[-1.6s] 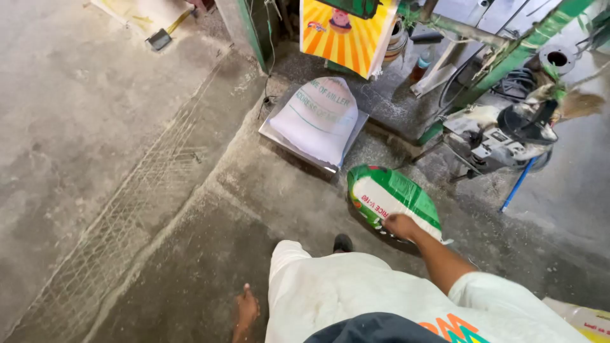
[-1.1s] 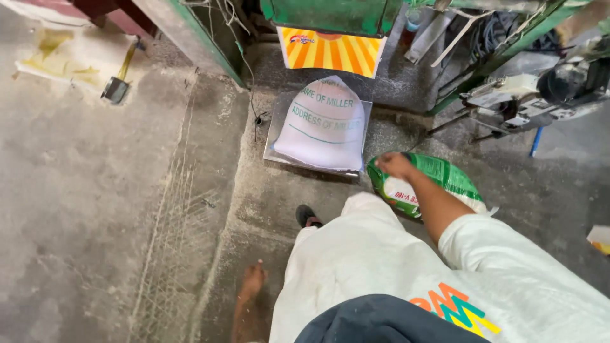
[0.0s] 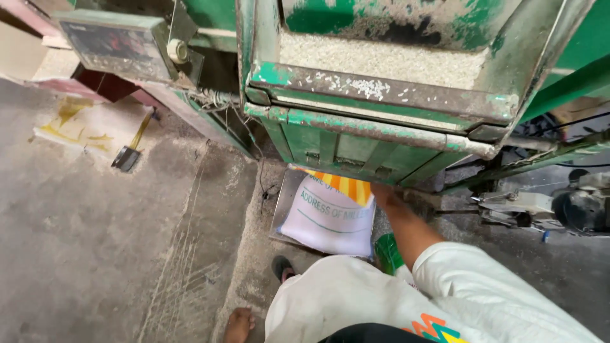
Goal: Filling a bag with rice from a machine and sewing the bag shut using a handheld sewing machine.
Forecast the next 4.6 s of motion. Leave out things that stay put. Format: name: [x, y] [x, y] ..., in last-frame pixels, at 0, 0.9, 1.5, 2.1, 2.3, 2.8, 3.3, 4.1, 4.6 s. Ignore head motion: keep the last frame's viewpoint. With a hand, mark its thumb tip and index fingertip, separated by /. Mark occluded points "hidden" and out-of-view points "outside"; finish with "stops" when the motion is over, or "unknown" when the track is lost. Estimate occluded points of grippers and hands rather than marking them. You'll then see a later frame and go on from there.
yellow sunburst rice bag: [343, 185] [322, 191] [327, 198] [331, 196] [336, 195] [343, 178] [341, 180] [346, 182] [349, 187]
left hand: [250, 301]/[254, 305] [318, 208]/[321, 207] [314, 229]/[320, 220] [284, 208]/[290, 184] [281, 187]/[290, 179] [267, 144]/[273, 138] [272, 135]/[280, 123] [283, 151]/[288, 146] [286, 153]/[286, 149]
right hand: [360, 163]/[366, 154] [346, 221]/[365, 197] [337, 207]/[341, 204] [337, 216]/[335, 210] [389, 203]/[389, 200] [423, 162]/[426, 157] [425, 162]/[426, 160] [437, 172]/[434, 167] [437, 178]/[436, 172]

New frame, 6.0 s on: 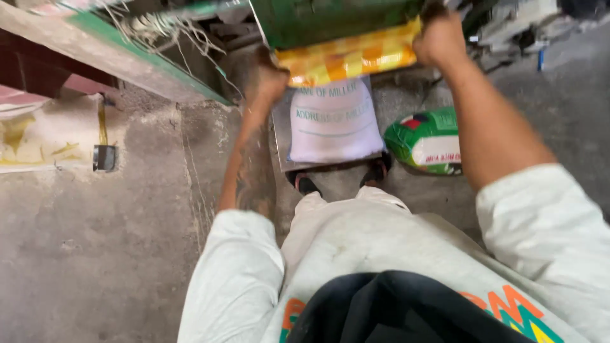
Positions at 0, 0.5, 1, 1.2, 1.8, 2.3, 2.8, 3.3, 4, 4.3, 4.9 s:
yellow sunburst rice bag: [345, 59] [349, 75] [349, 81] [350, 83] [347, 88] [346, 79] [348, 67] [343, 73] [342, 76] [345, 85] [339, 75]
left hand: [281, 68]/[270, 53] [352, 88]/[361, 77] [370, 101]/[346, 88] [368, 119]/[340, 126] [363, 129]/[352, 120] [377, 131]/[367, 124] [382, 138]/[374, 133] [367, 118]/[363, 113] [359, 128]/[357, 126] [368, 128]/[363, 130] [375, 120]/[367, 127]
right hand: [416, 38]/[426, 26] [401, 92]/[417, 65] [398, 105]/[408, 80] [393, 97]/[393, 87] [403, 101]/[422, 105] outside outside outside outside outside outside

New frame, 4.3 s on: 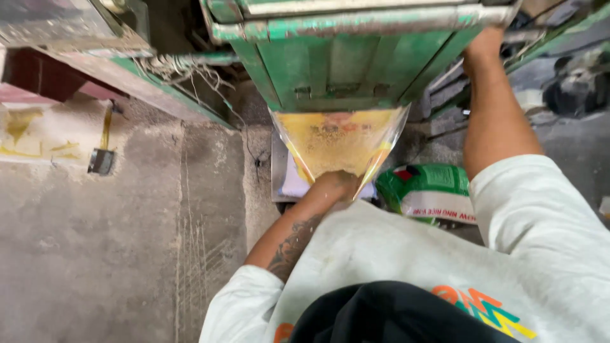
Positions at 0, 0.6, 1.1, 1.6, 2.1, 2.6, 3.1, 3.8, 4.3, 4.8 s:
green metal dispenser lever: [486, 36] [497, 76] [495, 71] [494, 70] [495, 69] [491, 62] [484, 60] [488, 68] [487, 52] [489, 70]
right hand: [465, 21]/[473, 9] [477, 56]/[482, 76] [474, 52]/[478, 70] [474, 52]/[479, 70] [475, 53]/[478, 69] [471, 44]/[477, 52] [474, 40]/[473, 49] [470, 53]/[471, 64] [471, 32]/[472, 27] [468, 57]/[468, 64]

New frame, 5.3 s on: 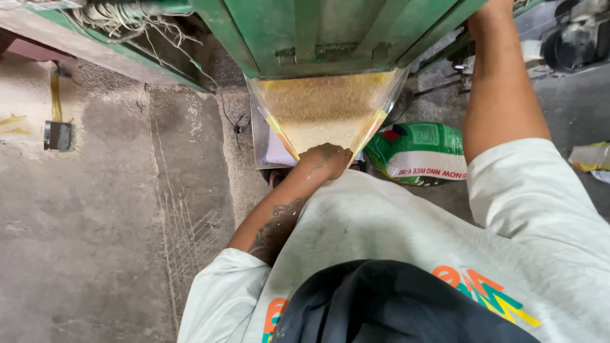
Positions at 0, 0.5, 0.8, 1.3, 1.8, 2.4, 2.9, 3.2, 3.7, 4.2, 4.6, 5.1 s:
yellow sunburst rice bag: [326, 114] [324, 108] [324, 113] [324, 114] [322, 125] [323, 130] [323, 110] [324, 112] [322, 111] [326, 113] stops
green metal dispenser lever: [490, 6] [494, 9] outside outside hidden hidden hidden hidden hidden hidden hidden outside
left hand: [348, 151]/[338, 163] [350, 153]/[340, 160] [350, 152]/[339, 161] [353, 153]/[342, 156] [225, 76]/[241, 63] [257, 94]/[251, 82] [233, 75]/[239, 72] [230, 75]/[239, 77] [245, 85]/[235, 90] [257, 105]/[264, 116] [228, 108]/[243, 130] [271, 229]/[271, 231]
right hand: outside/[453, 2] outside outside outside [414, 54]/[389, 54] [390, 87]/[397, 65] [426, 53]/[429, 56] [420, 64]/[425, 61] [419, 68]/[424, 54] [424, 77]/[444, 48] [483, 35]/[500, 11] outside

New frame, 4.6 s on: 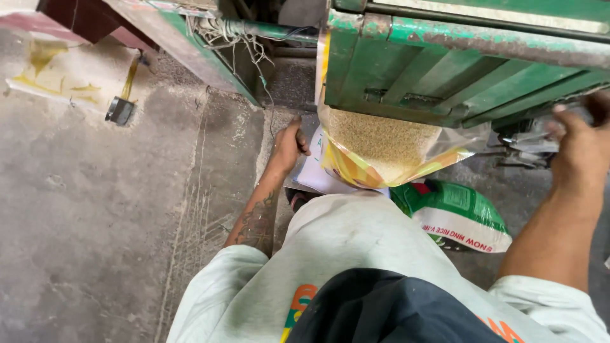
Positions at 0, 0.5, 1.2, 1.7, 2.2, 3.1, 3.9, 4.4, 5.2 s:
yellow sunburst rice bag: [386, 148] [386, 148] [386, 148] [386, 148] [386, 148] [386, 148] [386, 148] [386, 148] [368, 152]
left hand: [296, 120]/[302, 143] [289, 243]/[288, 246] [272, 205]/[276, 209] [283, 214]/[278, 223] [281, 216]/[276, 224] [283, 218]/[279, 229] [286, 222]/[282, 230] [293, 144]/[292, 146] [293, 124]/[292, 124]
right hand: [551, 113]/[571, 96] [554, 60]/[569, 42] [553, 69]/[565, 61] [554, 61]/[574, 49] [555, 61]/[572, 53] [561, 54]/[573, 44] [565, 37]/[566, 22] [474, 123]/[486, 92] [451, 133]/[462, 145]

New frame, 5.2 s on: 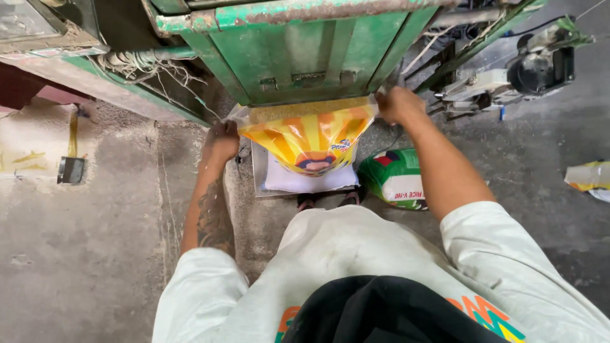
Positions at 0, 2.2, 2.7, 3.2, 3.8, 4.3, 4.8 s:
yellow sunburst rice bag: [307, 136] [320, 168] [392, 182] [497, 167] [500, 168] [503, 172] [521, 169]
right hand: [377, 99]/[391, 107] [363, 187]/[367, 180] [434, 226]/[431, 219] [482, 214]/[477, 215] [488, 206]/[481, 210] [538, 217]/[516, 228] [514, 209]/[501, 225]

